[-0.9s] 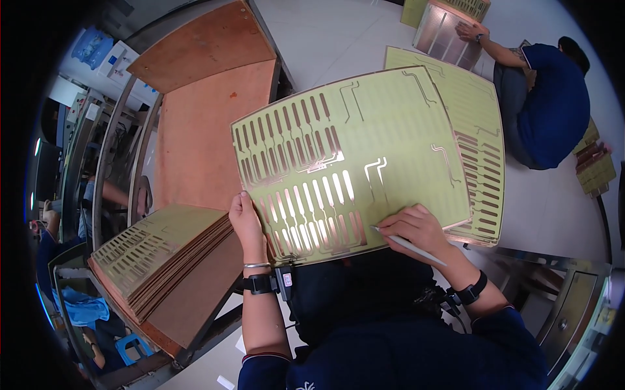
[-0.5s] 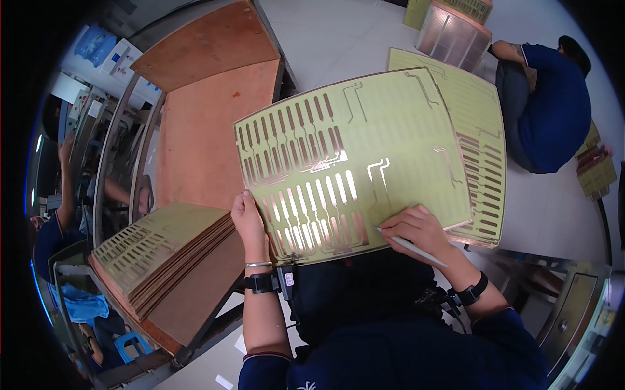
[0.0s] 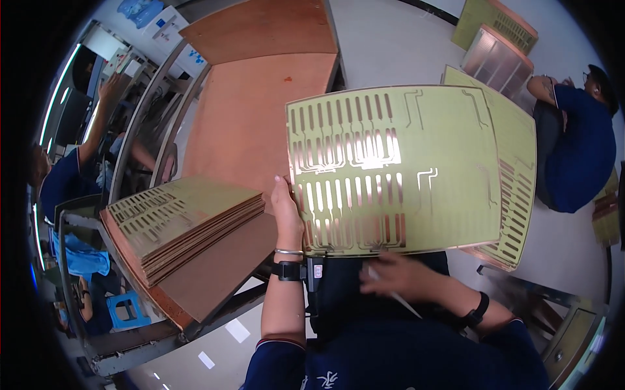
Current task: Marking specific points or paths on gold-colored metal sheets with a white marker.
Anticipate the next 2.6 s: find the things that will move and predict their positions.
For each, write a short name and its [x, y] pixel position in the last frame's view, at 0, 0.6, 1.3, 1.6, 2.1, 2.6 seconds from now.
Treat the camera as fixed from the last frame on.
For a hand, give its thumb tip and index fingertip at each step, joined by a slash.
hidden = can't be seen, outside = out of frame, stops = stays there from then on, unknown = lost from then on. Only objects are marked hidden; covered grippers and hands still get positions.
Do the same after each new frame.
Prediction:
green circuit panel with copper traces: [394, 171] [391, 165] [393, 85] [354, 73] [334, 105] [341, 112]
white marker pen: [395, 295] [526, 187] [516, 195] [490, 202] [515, 172] [525, 199]
left hand: [273, 178]/[295, 182] [279, 186]/[292, 184] [285, 171]/[274, 148] [322, 173]/[321, 150] [275, 182]/[279, 161] [276, 193]/[280, 171]
right hand: [381, 287]/[369, 280] [507, 164]/[498, 159] [508, 157]/[496, 142] [477, 166]/[469, 150] [504, 153]/[501, 135] [525, 166]/[518, 144]

